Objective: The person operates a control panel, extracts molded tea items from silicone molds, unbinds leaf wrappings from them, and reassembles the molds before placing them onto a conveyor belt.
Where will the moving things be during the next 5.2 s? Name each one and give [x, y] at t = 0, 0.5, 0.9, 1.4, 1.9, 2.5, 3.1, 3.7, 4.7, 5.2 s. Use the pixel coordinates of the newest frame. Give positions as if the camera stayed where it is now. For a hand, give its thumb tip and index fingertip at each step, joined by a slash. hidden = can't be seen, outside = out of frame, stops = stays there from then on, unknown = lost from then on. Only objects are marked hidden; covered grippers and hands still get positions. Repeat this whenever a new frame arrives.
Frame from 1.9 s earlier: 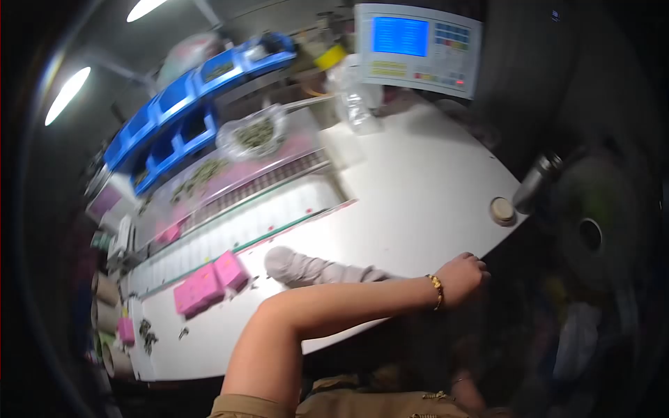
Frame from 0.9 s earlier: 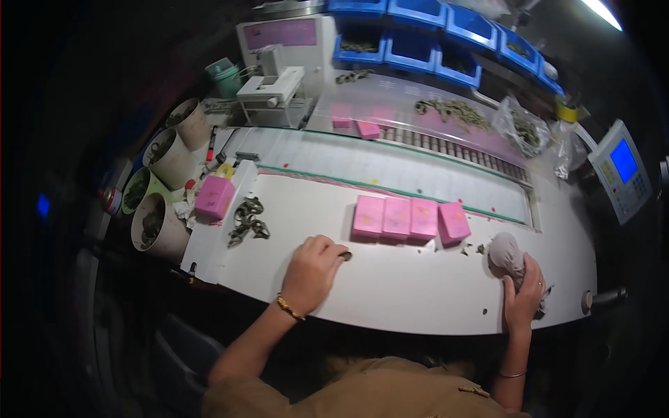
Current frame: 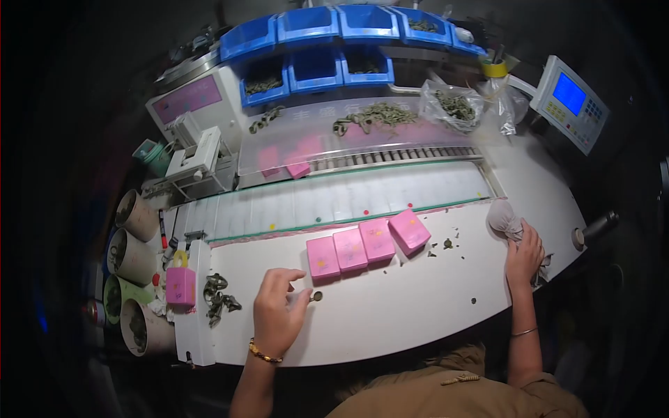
clear plastic bag of green pieces: [453, 107] [453, 107] [453, 107] [453, 107] [453, 107] [453, 107] [453, 107] [455, 110] [504, 132] [500, 117]
bunch of green rings: [346, 125] [346, 125] [346, 125] [346, 125] [361, 118] [335, 113] [327, 120] stops
left hand: [309, 293]/[303, 276] [352, 257]/[352, 239] [359, 235]/[358, 219] [347, 156]/[338, 137] [371, 131]/[359, 113] [343, 113]/[334, 95] [428, 101]/[408, 88] [440, 99]/[437, 106] [495, 119]/[493, 124] [487, 106]/[486, 109]

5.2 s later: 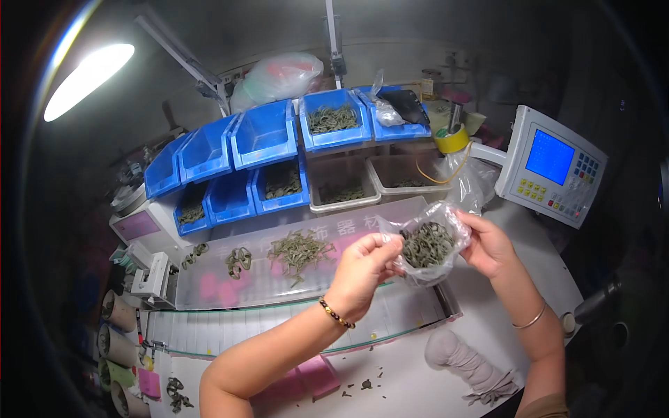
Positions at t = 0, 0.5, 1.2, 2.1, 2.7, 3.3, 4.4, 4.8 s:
clear plastic bag of green pieces: [428, 246] [392, 223] [393, 224] [390, 224] [419, 230] [422, 234] [414, 225] [403, 237]
left hand: [399, 244]/[401, 245] [356, 221]/[352, 223] [366, 212]/[359, 200] [357, 208]/[349, 193] [413, 239]/[401, 210] unknown
right hand: [459, 213]/[446, 210] [437, 186]/[429, 190] [423, 196]/[423, 192] [425, 195]/[424, 191] [425, 195]/[425, 191] [426, 194]/[426, 191] [429, 191]/[430, 181] [466, 199]/[463, 191]

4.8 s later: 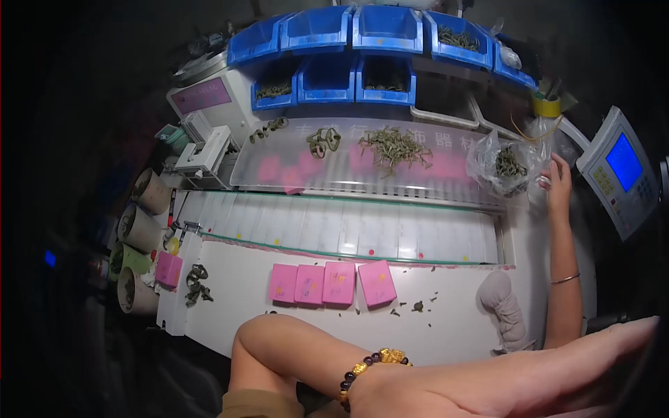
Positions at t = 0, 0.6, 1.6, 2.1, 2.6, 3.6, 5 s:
pink silicone mold: [376, 283] [376, 283] [376, 283] [376, 283] [376, 283] [389, 340] [388, 346]
right hand: [552, 161]/[549, 154] [526, 273]/[530, 250] [466, 332]/[474, 305] [464, 331]/[471, 305] [426, 325]/[440, 291] [396, 365]/[390, 353] [389, 383]/[389, 376]

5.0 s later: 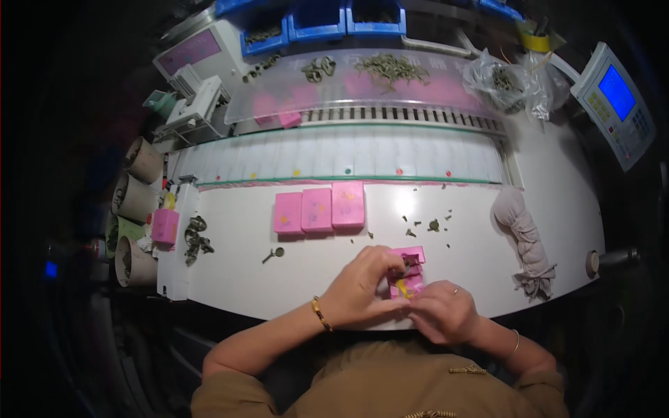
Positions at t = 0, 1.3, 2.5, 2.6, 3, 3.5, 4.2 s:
grey cloth powder pouch: [524, 239] [524, 239] [551, 221] [478, 236] [450, 256] [505, 224] [522, 240]
pink silicone mold: [408, 272] [412, 262] [413, 254] [412, 256] [403, 264] [414, 271] [425, 288]
ribbed dark green molded ring: [411, 261] [448, 228] [443, 226] stops
pink and purple mold core: hidden [451, 237] [447, 224] [447, 224] [447, 224] [447, 224] [437, 226]
left hand: [406, 301]/[401, 267] [408, 292]/[413, 244] [409, 290]/[410, 223] [408, 288]/[410, 223] [409, 288]/[410, 225] [410, 295]/[419, 255] [418, 273]/[424, 257]
right hand: [415, 312]/[415, 301] [445, 246]/[451, 211] [537, 238]/[561, 209] [489, 259]/[491, 234] [451, 279]/[430, 259] [512, 241]/[501, 213] [445, 234]/[449, 219]

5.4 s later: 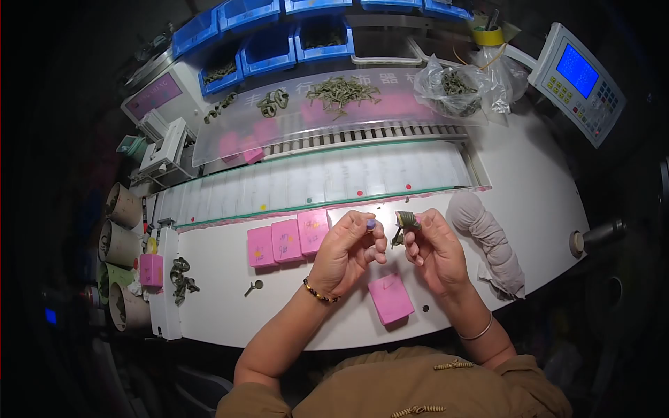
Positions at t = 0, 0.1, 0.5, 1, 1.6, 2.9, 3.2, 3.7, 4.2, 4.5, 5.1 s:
ribbed dark green molded ring: [406, 219] [405, 221] [392, 244] [351, 217] [399, 243] [330, 252] hidden hidden hidden hidden hidden
pink and purple mold core: [417, 223] [416, 225] [424, 228] [434, 231] hidden [430, 247] [420, 220] [399, 246] [412, 256] [403, 260] [402, 269]
small purple mold insert: [371, 224] [367, 241] hidden hidden hidden hidden hidden [166, 259] [392, 255] [387, 261] [394, 267]
left hand: [359, 216]/[371, 218] [364, 219]/[375, 217] [399, 253]/[401, 234] [340, 209]/[366, 213] [403, 255]/[398, 234] [334, 263]/[324, 241] [121, 285]/[116, 278] [159, 265]/[156, 247] [380, 263]/[385, 247] [377, 264]/[378, 250] [382, 276]/[384, 261]
right hand: [426, 217]/[419, 225] [425, 217]/[420, 224] [409, 236]/[414, 241] [436, 244]/[446, 240] [411, 235]/[405, 243] [433, 229]/[423, 220] [427, 228]/[418, 202] [411, 246]/[401, 228] [418, 262]/[419, 243] [407, 272]/[410, 251] [413, 267]/[408, 261]

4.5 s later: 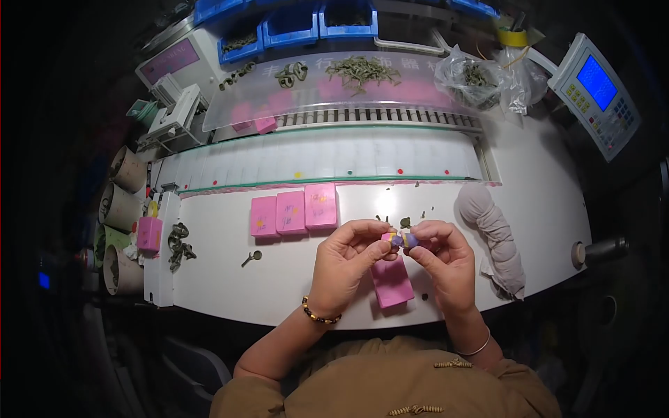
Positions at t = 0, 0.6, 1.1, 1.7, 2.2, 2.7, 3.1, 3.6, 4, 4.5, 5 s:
pink silicone mold: [392, 283] [392, 283] [392, 283] [392, 283] [392, 283] [392, 283] [392, 283] [392, 283] [392, 283] [400, 283] [390, 259]
pink and purple mold core: [411, 240] [409, 250] [407, 254] [406, 254] [420, 253] [480, 194] [496, 214] [480, 198] [490, 201] [478, 212] [403, 279]
small green scraps: [402, 223] [402, 223] [402, 223] [402, 223] [402, 223] [402, 223] [401, 222] [378, 232] [358, 240] [329, 251] [329, 251]
left hand: [384, 243]/[386, 228] [387, 256]/[391, 239] [390, 258]/[392, 240] [396, 262]/[398, 242] [414, 275]/[425, 258] [395, 259]/[398, 232] [395, 253]/[412, 227] [400, 251]/[415, 237] [338, 276]/[349, 262] [398, 311]/[401, 278] [380, 271]/[383, 255]
right hand: [413, 254]/[419, 233] [419, 250]/[416, 243] [409, 260]/[415, 252] [412, 252]/[413, 245] [411, 277]/[404, 244] [464, 209]/[468, 180] [485, 225]/[495, 206] [471, 215]/[476, 190] [484, 217]/[494, 201] [467, 232]/[489, 199] [402, 294]/[415, 263]

